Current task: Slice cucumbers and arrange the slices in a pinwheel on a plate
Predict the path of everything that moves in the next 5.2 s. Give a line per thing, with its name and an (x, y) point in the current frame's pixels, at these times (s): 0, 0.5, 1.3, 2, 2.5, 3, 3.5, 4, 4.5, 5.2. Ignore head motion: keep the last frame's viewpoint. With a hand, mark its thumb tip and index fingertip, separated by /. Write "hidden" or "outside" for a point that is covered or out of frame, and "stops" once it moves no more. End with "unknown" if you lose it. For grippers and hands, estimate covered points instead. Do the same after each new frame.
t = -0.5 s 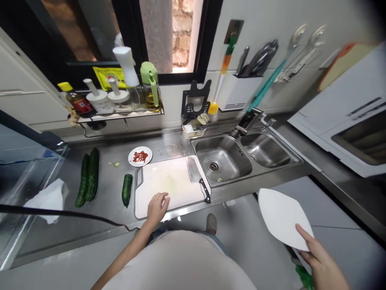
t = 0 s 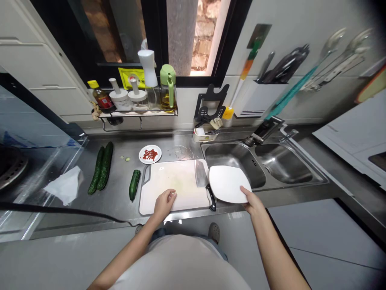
empty white square plate: (230, 184) (192, 167) (178, 152) stops
short cut cucumber: (134, 184) (134, 184) (134, 184) (134, 184) (134, 184) (134, 184) (136, 181) (131, 182) (156, 185) (167, 187)
black-handled cleaver: (203, 180) (203, 180) (203, 180) (203, 180) (203, 180) (203, 180) (203, 179) (203, 180) (204, 183) (188, 182)
left hand: (175, 194)/(176, 192) (182, 176)/(178, 174) (169, 159)/(167, 156) (169, 159)/(167, 155) (168, 159)/(167, 155) (167, 159)/(165, 158) (142, 176)/(139, 172) (136, 181)/(131, 175) (159, 187)/(158, 179) (170, 188)/(172, 181)
right hand: (238, 187)/(236, 185) (201, 167)/(201, 166) (186, 158)/(187, 156) (187, 157)/(189, 159) (187, 156)/(191, 157) (192, 157)/(196, 155) (205, 184)/(210, 179) (206, 188)/(209, 182) (207, 190)/(208, 188) (193, 190)/(192, 188)

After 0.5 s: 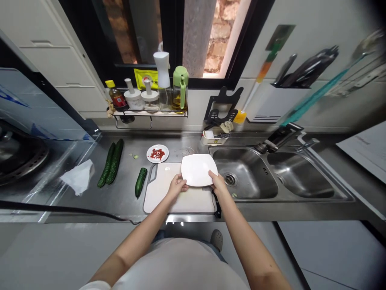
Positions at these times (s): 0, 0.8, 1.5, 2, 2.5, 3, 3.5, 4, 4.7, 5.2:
empty white square plate: (198, 170) (186, 153) stops
short cut cucumber: (141, 182) (141, 182) (141, 182) (141, 182) (141, 182) (142, 178) (137, 180) (161, 184) (172, 188) (173, 188)
black-handled cleaver: (217, 205) (217, 205) (217, 205) (217, 205) (217, 205) (209, 184) (209, 184) (210, 187) (193, 185) (185, 184)
left hand: (188, 178)/(184, 176) (176, 160)/(174, 157) (175, 160)/(174, 156) (175, 159)/(174, 156) (174, 160)/(171, 159) (148, 175)/(145, 170) (142, 178)/(138, 172) (164, 187)/(164, 179) (175, 189)/(177, 182) (175, 189)/(180, 184)
right hand: (208, 171)/(208, 170) (193, 160)/(194, 159) (194, 159)/(196, 161) (194, 159)/(198, 159) (199, 160)/(204, 158) (211, 189)/(217, 184) (212, 193)/(215, 187) (212, 195)/(214, 193) (198, 194)/(197, 192) (192, 195)/(192, 195)

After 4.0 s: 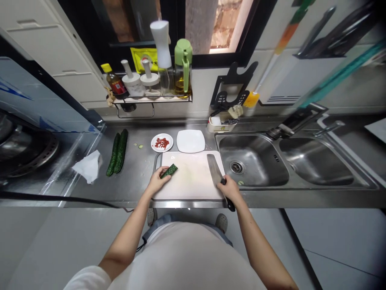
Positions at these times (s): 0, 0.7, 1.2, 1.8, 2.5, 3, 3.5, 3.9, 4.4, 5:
short cut cucumber: (167, 173) (178, 177) stops
black-handled cleaver: (217, 176) (199, 174) (191, 173) (190, 174) (191, 178) (191, 177) stops
left hand: (170, 176)/(170, 168) (181, 177)/(183, 171) (182, 178)/(186, 172) stops
right hand: (219, 183)/(220, 181) (204, 182)/(204, 180) (198, 183)/(199, 183) (196, 184)/(196, 183) (199, 190)/(198, 189) (199, 189)/(197, 188) (197, 188)/(195, 187) stops

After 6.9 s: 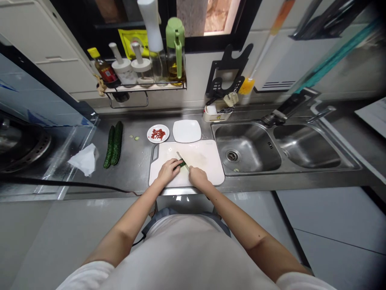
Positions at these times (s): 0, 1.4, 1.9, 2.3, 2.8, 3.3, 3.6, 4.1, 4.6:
black-handled cleaver: (185, 163) (189, 169) (184, 161) (184, 160) (190, 165) (191, 165) (193, 167) (196, 166) (198, 165)
round cucumber slice: hidden hidden hidden hidden (184, 161) (184, 160) (182, 161) (172, 153) (165, 147)
left hand: (179, 166)/(184, 162) (179, 167)/(184, 161) (180, 167)/(183, 162) (179, 167)/(183, 162) (179, 166)/(178, 158) (174, 157)/(173, 153) (185, 161)/(183, 158) (170, 153)/(170, 154) (161, 147)/(162, 145)
right hand: (193, 173)/(190, 171) (199, 181)/(196, 180) (191, 171)/(189, 169) (191, 170)/(189, 168) (198, 171)/(197, 171) (200, 172)/(200, 162) (201, 171)/(199, 162) (207, 174)/(206, 165) (208, 173)/(208, 165)

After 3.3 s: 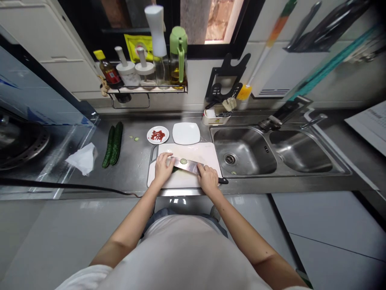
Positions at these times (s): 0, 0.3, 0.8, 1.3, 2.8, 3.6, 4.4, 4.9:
round cucumber slice: (183, 161) (182, 162) (171, 154) (164, 148) stops
left hand: (173, 158)/(173, 154) (184, 162)/(183, 159) (170, 154)/(169, 155) (160, 148)/(161, 146) (175, 168)/(175, 165) (179, 165)/(181, 162) stops
right hand: (199, 174)/(198, 164) (199, 173)/(198, 164) (205, 175)/(205, 166) (206, 175)/(206, 167) (198, 171)/(198, 169) (193, 168)/(194, 169) (190, 170)/(190, 170) (191, 171)/(190, 172)

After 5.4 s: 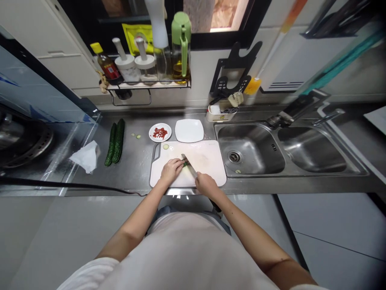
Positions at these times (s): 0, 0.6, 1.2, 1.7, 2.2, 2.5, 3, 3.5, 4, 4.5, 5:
black-handled cleaver: (190, 167) (187, 161) (188, 164) (189, 166) (186, 162) (187, 165) (187, 164) (186, 162) (187, 164) (187, 164) (184, 158)
right hand: (198, 179)/(197, 179) (194, 172)/(192, 171) (195, 174)/(193, 174) (196, 176)/(194, 176) (193, 173)/(191, 172) (195, 175)/(193, 175) (194, 175)/(192, 174) (192, 174)/(190, 172) (194, 175)/(191, 175) (194, 175)/(192, 175) (189, 168)/(187, 167)

